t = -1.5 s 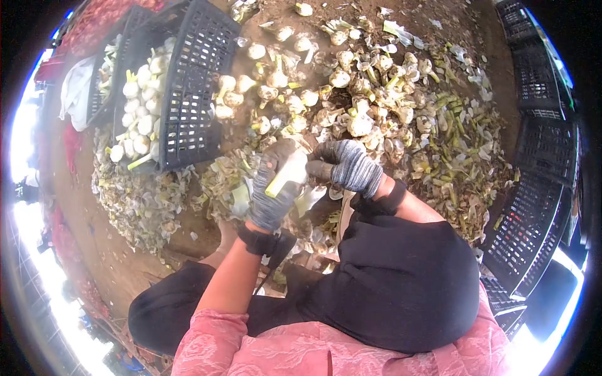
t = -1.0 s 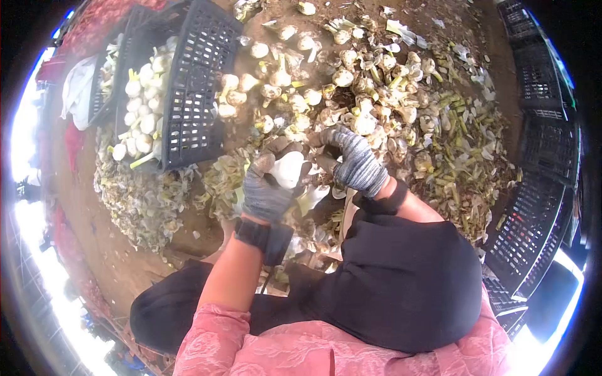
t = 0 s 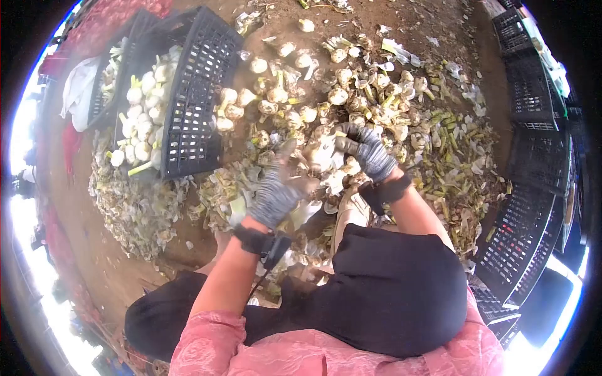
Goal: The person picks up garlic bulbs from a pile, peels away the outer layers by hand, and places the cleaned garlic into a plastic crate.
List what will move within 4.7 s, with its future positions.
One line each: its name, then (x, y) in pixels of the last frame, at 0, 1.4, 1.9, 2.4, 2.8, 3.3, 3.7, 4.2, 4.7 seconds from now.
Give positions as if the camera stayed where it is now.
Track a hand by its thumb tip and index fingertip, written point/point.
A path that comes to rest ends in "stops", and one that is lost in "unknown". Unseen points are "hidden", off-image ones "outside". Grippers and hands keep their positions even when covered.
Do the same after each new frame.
garlic bulb with pale stem: (325, 154) (294, 177) (292, 183) (279, 182) (284, 183) (293, 192) (284, 180) (286, 180) (302, 174)
left hand: (303, 168)/(296, 145) (277, 164)/(298, 166) (291, 187)/(293, 164) (270, 199)/(285, 164) (304, 196)/(287, 164) (310, 209)/(302, 171) (277, 174)/(293, 166) (265, 182)/(280, 159) (294, 183)/(298, 163)
right hand: (336, 142)/(334, 133) (311, 173)/(302, 162) (322, 167)/(307, 161) (320, 202)/(307, 168) (311, 186)/(308, 173) (319, 164)/(320, 155) (309, 186)/(310, 175) (337, 146)/(331, 149) (305, 200)/(298, 150)

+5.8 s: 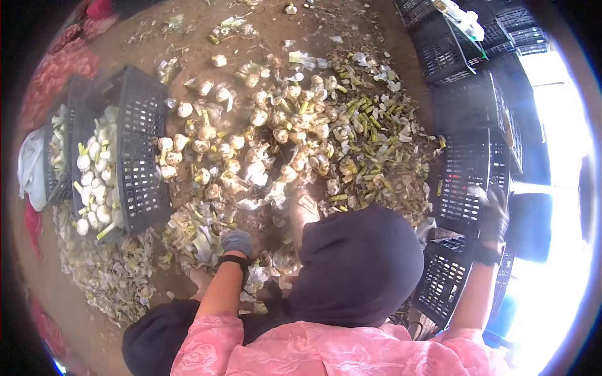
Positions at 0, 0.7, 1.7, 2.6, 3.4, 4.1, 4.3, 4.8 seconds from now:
garlic bulb with long green stem: hidden (301, 149) (244, 198) (245, 184) (237, 182) (228, 180) (228, 182) (225, 184)
left hand: (246, 244)/(243, 241) (268, 206)/(263, 193) (242, 198)/(241, 183) (251, 187)/(240, 171) (238, 187)/(234, 172) (230, 187)/(222, 170) (228, 188)/(221, 172) (238, 190)/(224, 172)
right hand: (488, 193)/(487, 183) (301, 169)/(290, 151) (261, 199)/(240, 192) (251, 177)/(246, 171) (255, 176)/(254, 170) (249, 184)/(239, 173) (249, 185)/(243, 176) (232, 174)/(237, 174)

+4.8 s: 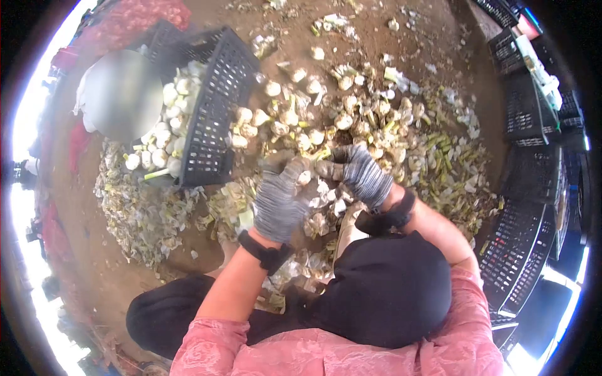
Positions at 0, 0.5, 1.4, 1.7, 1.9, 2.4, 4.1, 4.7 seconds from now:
garlic bulb with long green stem: (303, 174) (182, 173) (207, 165) (188, 166) (184, 165) (154, 179) (164, 188) (159, 161)
left hand: (313, 184)/(307, 163) (191, 182)/(187, 148) (243, 173)/(203, 121) (224, 168)/(180, 126) (215, 173)/(169, 132) (138, 221)/(156, 143) (134, 182)/(147, 166) (155, 187)/(162, 175)
right hand: (315, 167)/(317, 169) (278, 170)/(250, 146) (193, 172)/(196, 150) (165, 171)/(172, 142) (168, 163)/(181, 143) (159, 163)/(168, 143) (161, 165)/(173, 151) (178, 163)/(181, 136)

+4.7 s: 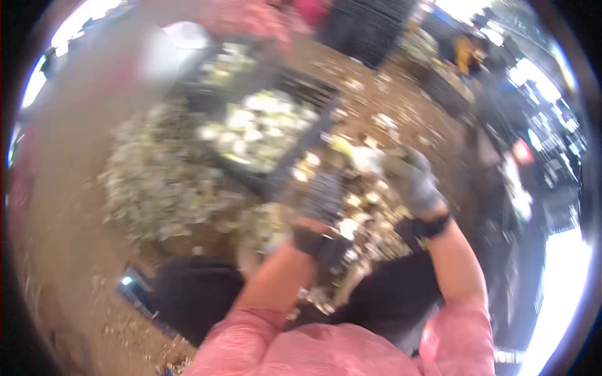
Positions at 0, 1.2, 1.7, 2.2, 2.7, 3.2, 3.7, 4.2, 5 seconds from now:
garlic bulb with long green stem: (362, 158) (329, 156) (357, 168) (360, 171) (351, 170) (363, 172) (257, 138) hidden hidden
round garlic bulb with short stem: hidden hidden hidden hidden hidden hidden hidden (374, 193) (373, 216)
left hand: (344, 168)/(351, 165) (335, 165)/(335, 151) (353, 168)/(354, 145) (368, 183)/(353, 146) (354, 184)/(353, 147) (363, 179)/(360, 151) (261, 142)/(267, 140) (351, 206)/(351, 209) (383, 226)/(373, 209)
right hand: (388, 167)/(384, 156) (363, 196)/(360, 159) (372, 177)/(377, 166) (379, 170)/(384, 161) (381, 161)/(380, 149) (389, 154)/(386, 150) (394, 180)/(389, 171) (376, 198)/(374, 192) (379, 211)/(376, 207)

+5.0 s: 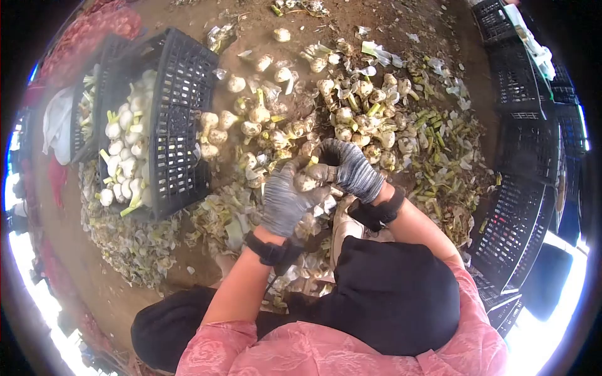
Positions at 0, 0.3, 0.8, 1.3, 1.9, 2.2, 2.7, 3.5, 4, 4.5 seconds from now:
round garlic bulb with short stem: (307, 180) (305, 185) (294, 187) (282, 185) (287, 188) (292, 203) (265, 232) (139, 345) (117, 267) (124, 275)
left hand: (331, 190)/(308, 160) (324, 195)/(309, 163) (275, 183)/(302, 171) (303, 201)/(281, 162) (298, 205)/(287, 163) (315, 215)/(298, 170) (307, 261)/(265, 189) (179, 369)/(108, 338) (159, 285)/(84, 236) (158, 283)/(98, 255)
right hand: (310, 172)/(311, 156) (317, 171)/(318, 164) (328, 165)/(324, 155) (307, 195)/(311, 185) (311, 195)/(314, 169) (309, 219)/(309, 189) (300, 257)/(282, 234) (159, 369)/(132, 366) (119, 290)/(86, 267) (132, 298)/(117, 273)

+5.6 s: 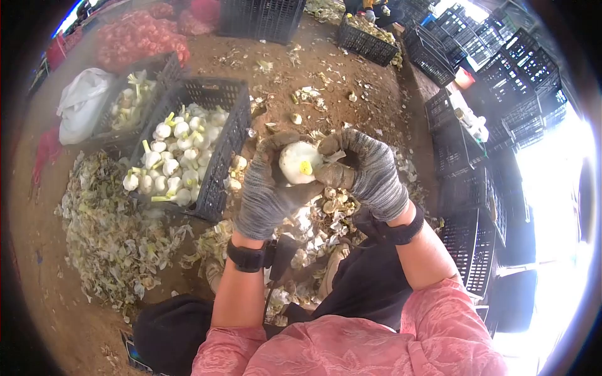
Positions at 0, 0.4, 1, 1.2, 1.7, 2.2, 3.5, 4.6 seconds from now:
round garlic bulb with short stem: (300, 163) (298, 158) (302, 157) (309, 151) (316, 150) (318, 149) hidden hidden
brownish unpeeled garlic bulb: hidden hidden hidden hidden hidden hidden (292, 153) (308, 167)
left hand: (324, 185)/(299, 141) (320, 179)/(294, 137) (316, 176)/(297, 131) (320, 172)/(307, 138) (305, 163)/(304, 145) (299, 152)/(298, 151) (276, 221)/(270, 220) (324, 174)/(304, 149)
right hand: (317, 173)/(323, 149) (323, 165)/(326, 150) (322, 172)/(325, 147) (328, 168)/(328, 147) (330, 176)/(328, 157) (334, 170)/(333, 157) (279, 152)/(280, 147) (307, 148)/(314, 142)

